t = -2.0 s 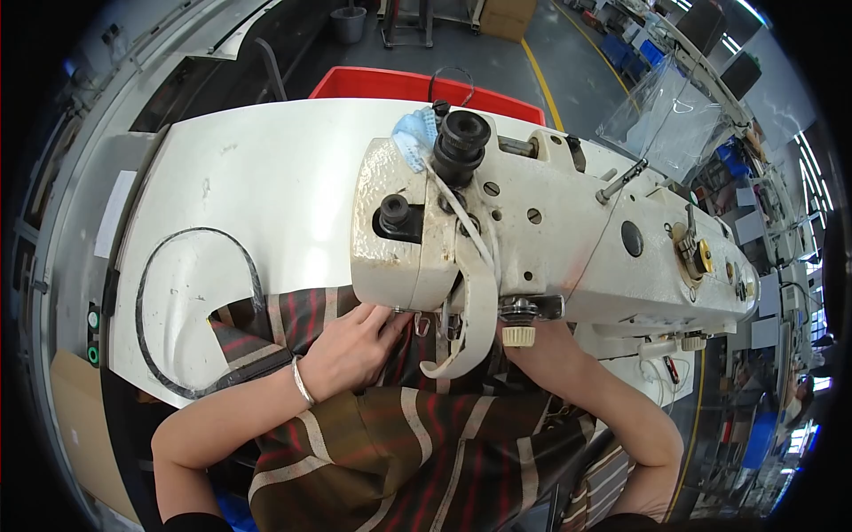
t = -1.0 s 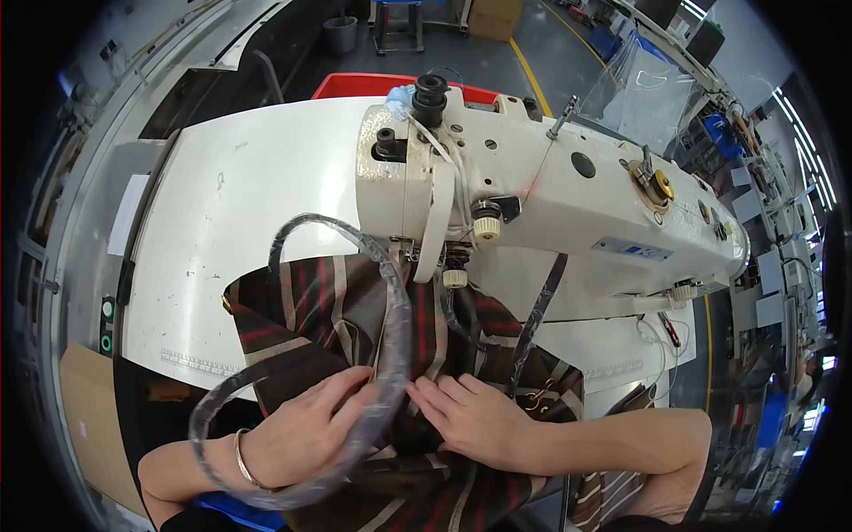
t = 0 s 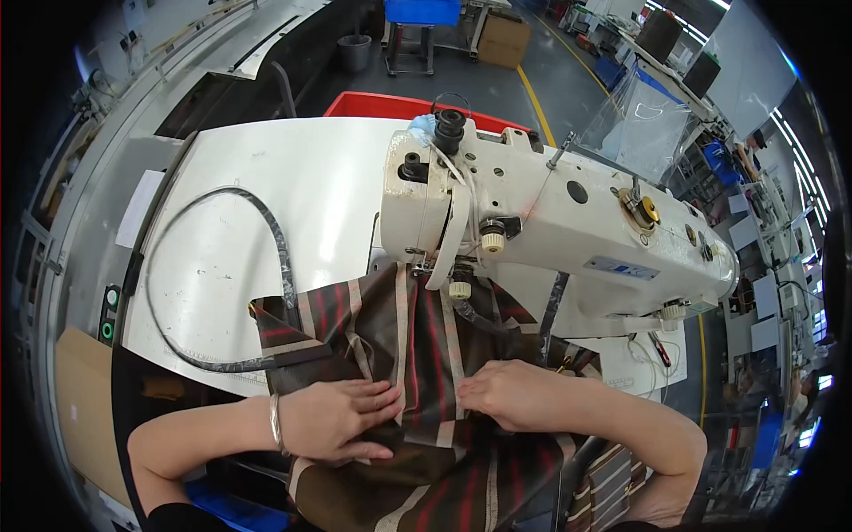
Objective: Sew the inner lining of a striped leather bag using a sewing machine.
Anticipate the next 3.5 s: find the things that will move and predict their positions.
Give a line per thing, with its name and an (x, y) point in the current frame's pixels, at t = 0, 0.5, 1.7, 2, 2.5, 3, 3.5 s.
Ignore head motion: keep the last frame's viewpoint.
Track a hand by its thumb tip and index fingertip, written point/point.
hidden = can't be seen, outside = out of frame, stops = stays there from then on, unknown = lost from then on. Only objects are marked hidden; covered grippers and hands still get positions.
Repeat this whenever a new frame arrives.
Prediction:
brown striped leather bag with straps: (423, 392) (411, 400) (409, 402) (413, 399) (409, 424) (394, 387) (408, 391)
left hand: (389, 460)/(398, 406) (369, 448)/(377, 392) (415, 382)/(382, 394) (407, 384)/(387, 396) (402, 391)/(392, 403) (375, 366)/(394, 330) (396, 372)/(418, 332)
right hand: (486, 414)/(474, 406) (465, 434)/(436, 406) (454, 450)/(453, 438) (420, 358)/(415, 347) (422, 382)/(414, 361) (431, 394)/(414, 363) (434, 400)/(418, 366)

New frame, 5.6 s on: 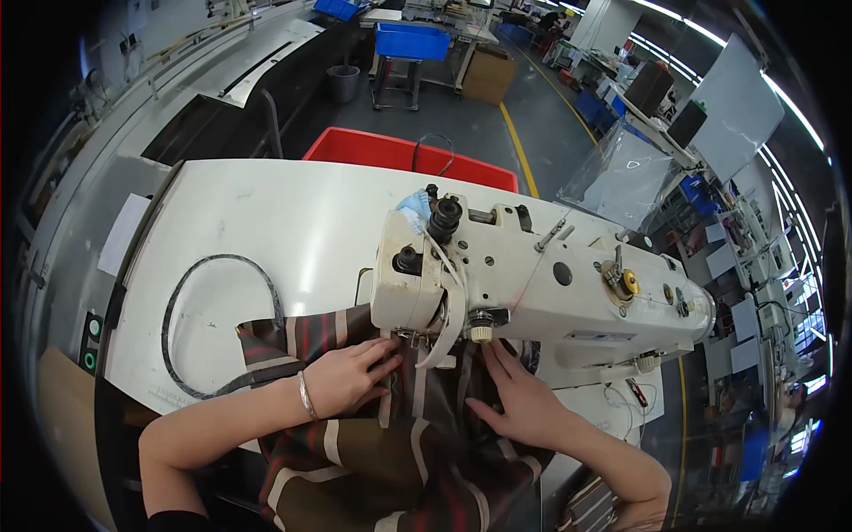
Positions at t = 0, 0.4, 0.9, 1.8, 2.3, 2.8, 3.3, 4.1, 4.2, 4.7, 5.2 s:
brown striped leather bag with straps: (415, 406) (410, 431) (389, 450) (395, 428) (391, 438) (394, 439) (375, 435) (375, 434) (372, 434) (384, 439) (386, 429)
left hand: (382, 394)/(399, 360) (380, 471)/(395, 448) (352, 500)/(364, 457) (313, 437)/(319, 433) (344, 458)/(356, 429) (387, 405)/(398, 403) (385, 380)/(397, 380) (384, 381)/(387, 377) (385, 380)/(388, 378) (378, 415)/(395, 383) (373, 425)/(397, 386)
right hand: (469, 388)/(470, 349) (471, 464)/(451, 415) (434, 491)/(421, 463) (477, 443)/(464, 430) (435, 494)/(406, 471) (427, 489)/(415, 469) (404, 425)/(396, 411) (401, 439)/(404, 415) (399, 435)/(399, 413) (413, 452)/(402, 420) (403, 472)/(402, 416)

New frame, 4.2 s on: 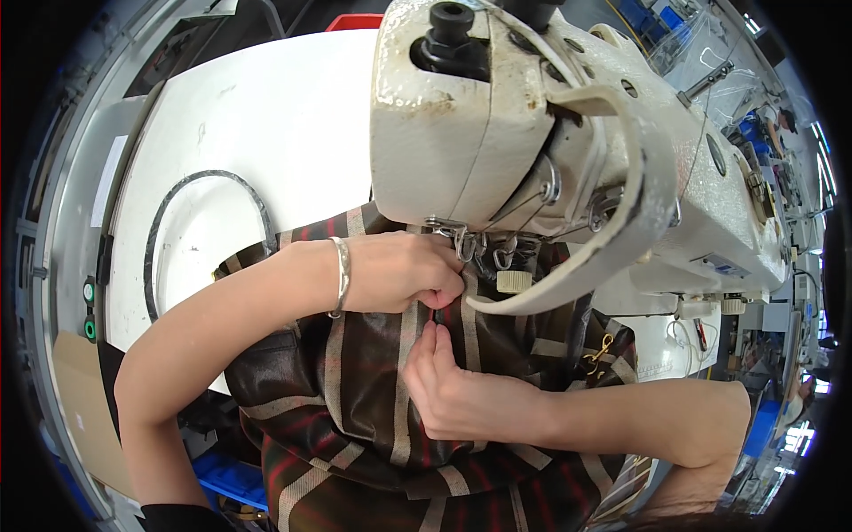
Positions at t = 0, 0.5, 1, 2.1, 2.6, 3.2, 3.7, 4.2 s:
brown striped leather bag with straps: (397, 375) (413, 381) (416, 369) (419, 323) (423, 321) (431, 379) (421, 374) (425, 360)
left hand: (414, 300)/(419, 298) (405, 348)/(429, 304) (399, 361)/(431, 308) (402, 310)/(430, 265) (425, 308)/(420, 264) (391, 443)/(402, 405) (366, 410)/(395, 368) (369, 397)/(384, 373)
right hand: (433, 372)/(434, 343) (450, 395)/(438, 353) (437, 428)/(438, 350) (453, 371)/(437, 295) (448, 369)/(440, 305) (471, 445)/(453, 395) (464, 405)/(458, 385) (466, 436)/(476, 420)

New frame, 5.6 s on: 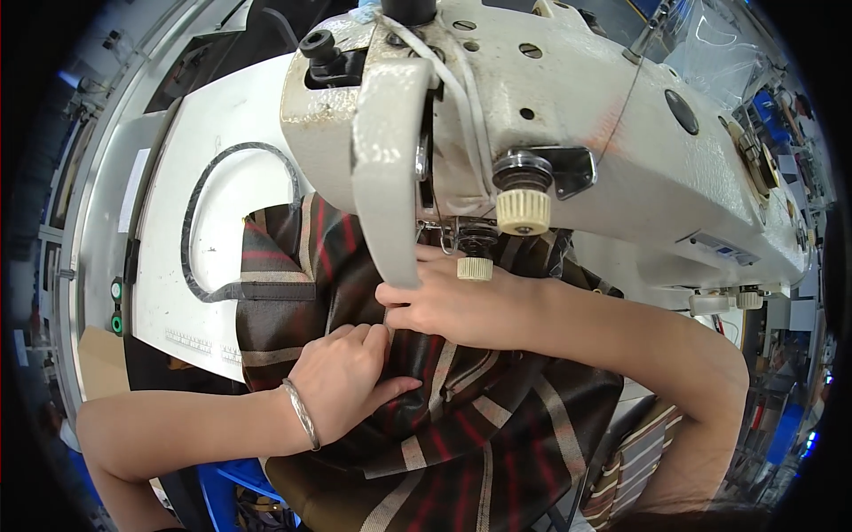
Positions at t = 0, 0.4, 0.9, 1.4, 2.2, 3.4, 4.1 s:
brown striped leather bag with straps: (423, 366) (422, 367) (420, 375) (414, 397) (412, 393) (415, 374) (419, 371)
left hand: (409, 383)/(374, 354) (401, 380)/(372, 379) (398, 385)/(371, 381) (391, 388)/(372, 377) (380, 396)/(372, 397) (377, 380)/(369, 398) (376, 382)/(364, 388)
right hand: (417, 323)/(409, 320) (412, 320)/(414, 321) (401, 334)/(397, 332) (408, 353)/(408, 337) (404, 358)/(401, 350) (408, 329)/(404, 325) (419, 310)/(418, 298)

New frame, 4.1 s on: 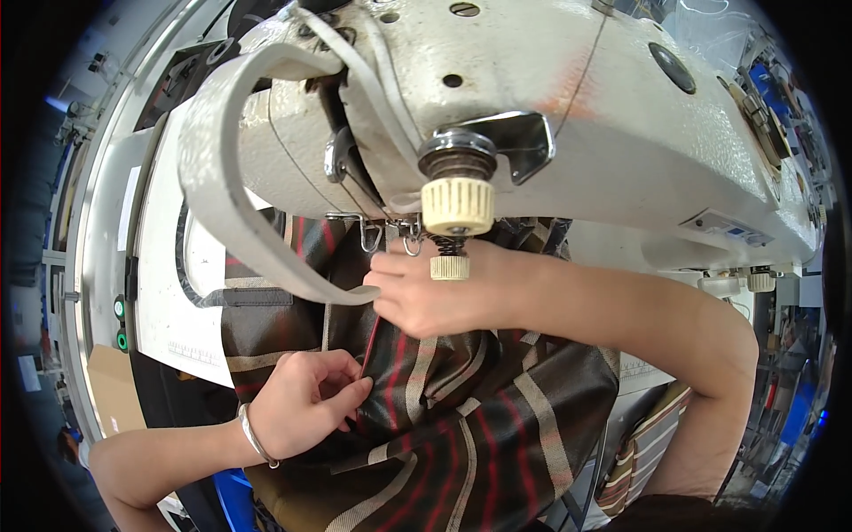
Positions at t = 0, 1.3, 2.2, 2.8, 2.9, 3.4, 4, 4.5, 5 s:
brown striped leather bag with straps: (413, 372) (405, 419) (402, 351) (406, 352) (406, 353) (410, 344) (404, 336) (404, 326) (405, 315)
left hand: (369, 386)/(358, 392) (377, 390)/(368, 388) (370, 330)/(423, 287) (373, 339)/(412, 293) (372, 342)/(409, 294) (378, 340)/(409, 295) (376, 319)/(407, 279) (374, 297)/(408, 258) (368, 278)/(403, 249)
right hand: (410, 309)/(408, 297) (422, 354)/(411, 317) (422, 407)/(425, 332) (459, 397)/(429, 340) (457, 396)/(429, 337) (462, 402)/(435, 344) (459, 376)/(429, 318) (468, 352)/(430, 296) (468, 319)/(435, 279)

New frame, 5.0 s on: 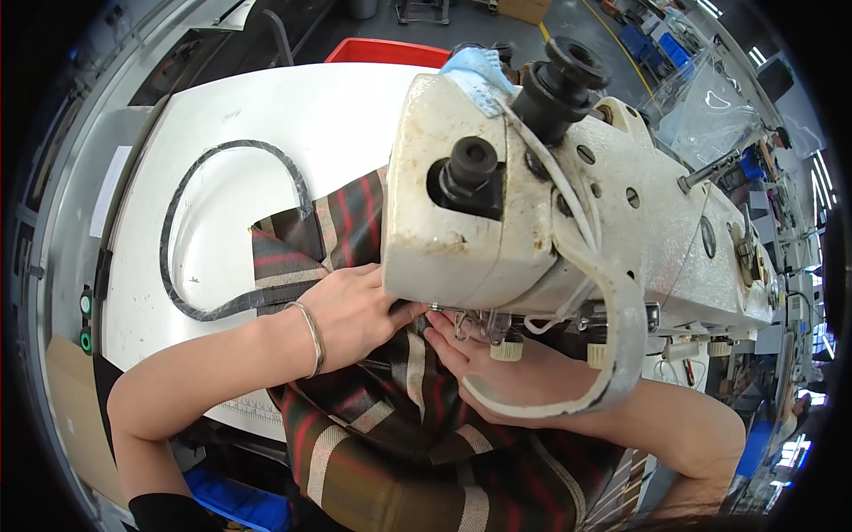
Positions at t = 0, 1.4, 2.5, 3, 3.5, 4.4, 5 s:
brown striped leather bag with straps: (415, 366) (430, 371) (417, 393) (414, 405) (417, 412) (394, 370) (422, 389)
left hand: (383, 328)/(420, 304) (409, 455)/(412, 411) (346, 388)/(337, 366) (353, 434)/(368, 414) (325, 463)/(306, 451) (176, 340)/(189, 309) (331, 395)/(379, 333)
right hand: (472, 372)/(445, 334) (468, 463)/(457, 393) (422, 420)/(460, 427) (461, 437)/(448, 405) (476, 412)/(474, 393) (448, 423)/(429, 378) (479, 431)/(473, 372)

